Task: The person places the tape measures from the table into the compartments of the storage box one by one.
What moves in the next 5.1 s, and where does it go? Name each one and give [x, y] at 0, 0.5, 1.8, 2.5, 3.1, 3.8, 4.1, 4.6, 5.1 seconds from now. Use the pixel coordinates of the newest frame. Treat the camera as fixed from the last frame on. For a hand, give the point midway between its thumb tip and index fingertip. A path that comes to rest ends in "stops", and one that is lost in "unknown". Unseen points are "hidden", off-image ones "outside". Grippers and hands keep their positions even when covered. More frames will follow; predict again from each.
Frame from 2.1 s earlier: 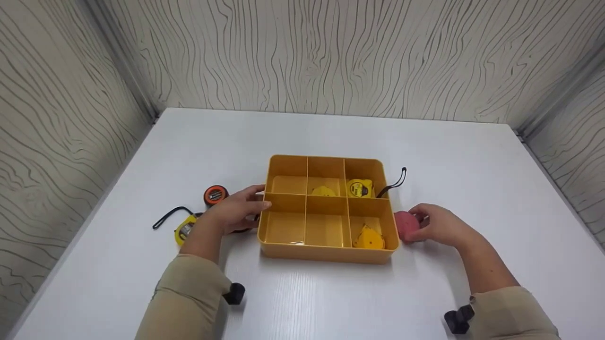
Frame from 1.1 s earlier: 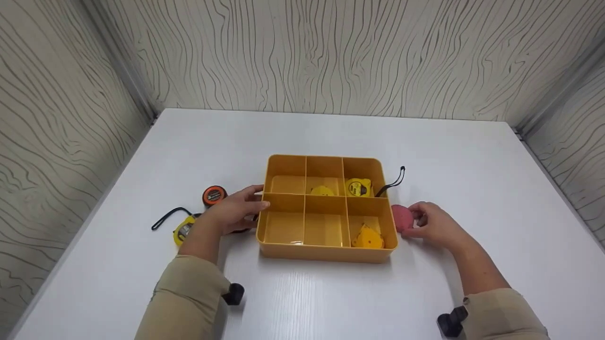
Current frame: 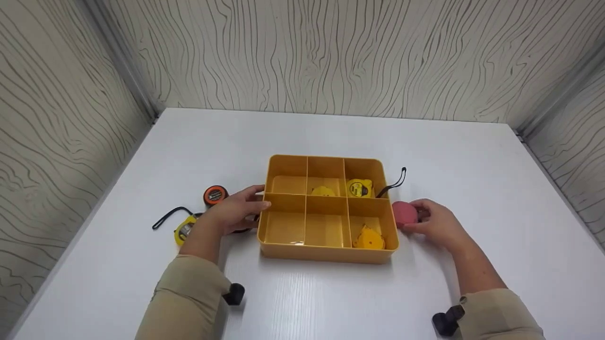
pink tape measure: [405, 213] [409, 202] [410, 184] [388, 187] [363, 201] [348, 213] [347, 213] [345, 214] [326, 229]
right hand: [411, 224] [418, 211] [419, 195] [397, 198] [373, 211] [357, 222] stops

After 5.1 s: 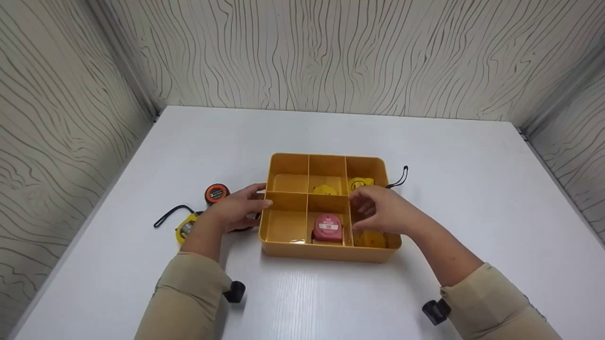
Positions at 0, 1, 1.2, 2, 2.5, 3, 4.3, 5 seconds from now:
left hand: [281, 202] [280, 201] [280, 201] [280, 201] [280, 201] [279, 201] [222, 191] [225, 202]
right hand: [357, 224] [376, 208] [385, 203] [396, 208] [389, 208] stops

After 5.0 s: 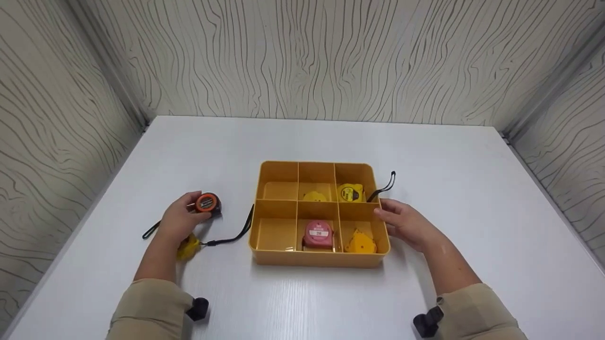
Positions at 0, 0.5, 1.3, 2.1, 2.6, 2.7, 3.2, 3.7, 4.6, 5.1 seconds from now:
orange and black tape measure: [208, 203] [208, 204] [215, 199] [231, 182] [234, 168] [238, 164] [255, 141] [276, 132] [279, 134] [269, 158]
left hand: [215, 211] [217, 215] [223, 209] [241, 193] [244, 179] [246, 175] [262, 152] [281, 144] [284, 146] [276, 170]

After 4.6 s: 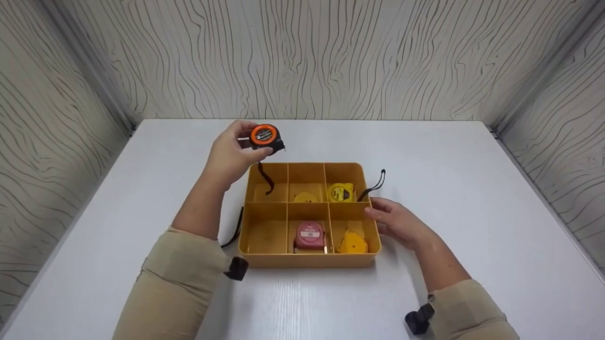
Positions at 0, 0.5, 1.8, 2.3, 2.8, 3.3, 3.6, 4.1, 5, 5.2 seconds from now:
orange and black tape measure: [266, 136] [257, 161] [253, 180] [264, 193] stops
left hand: [272, 148] [265, 172] [261, 191] [258, 188] [258, 187] [238, 190] [224, 198] [192, 222] [188, 258] [187, 256]

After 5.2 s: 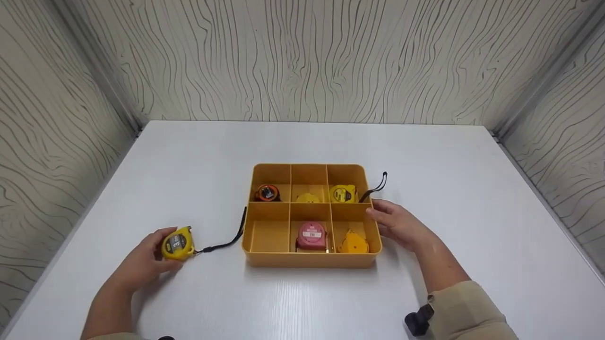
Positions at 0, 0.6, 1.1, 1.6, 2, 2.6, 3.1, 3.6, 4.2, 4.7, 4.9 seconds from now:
yellow tape measure with black strap: [178, 245] [181, 236] [184, 223] [175, 198] [180, 184] [193, 164] [212, 157] [234, 166] [259, 171] [261, 175] [259, 183]
left hand: [190, 254] [190, 245] [192, 232] [184, 208] [188, 193] [201, 174] [220, 165] [241, 175] [265, 180] [269, 185] [267, 193]

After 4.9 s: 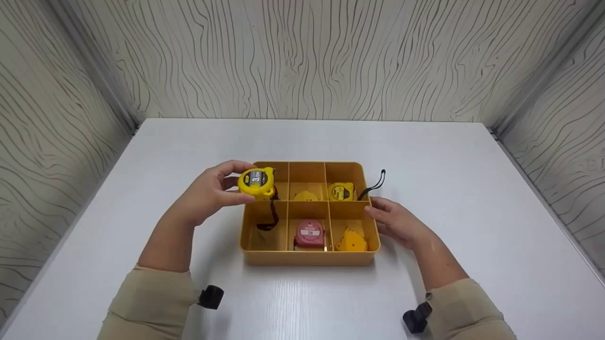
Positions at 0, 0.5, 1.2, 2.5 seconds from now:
yellow tape measure with black strap: [256, 182] [251, 196] [249, 209] [248, 213]
left hand: [264, 191] [259, 205] [257, 217] [255, 220]

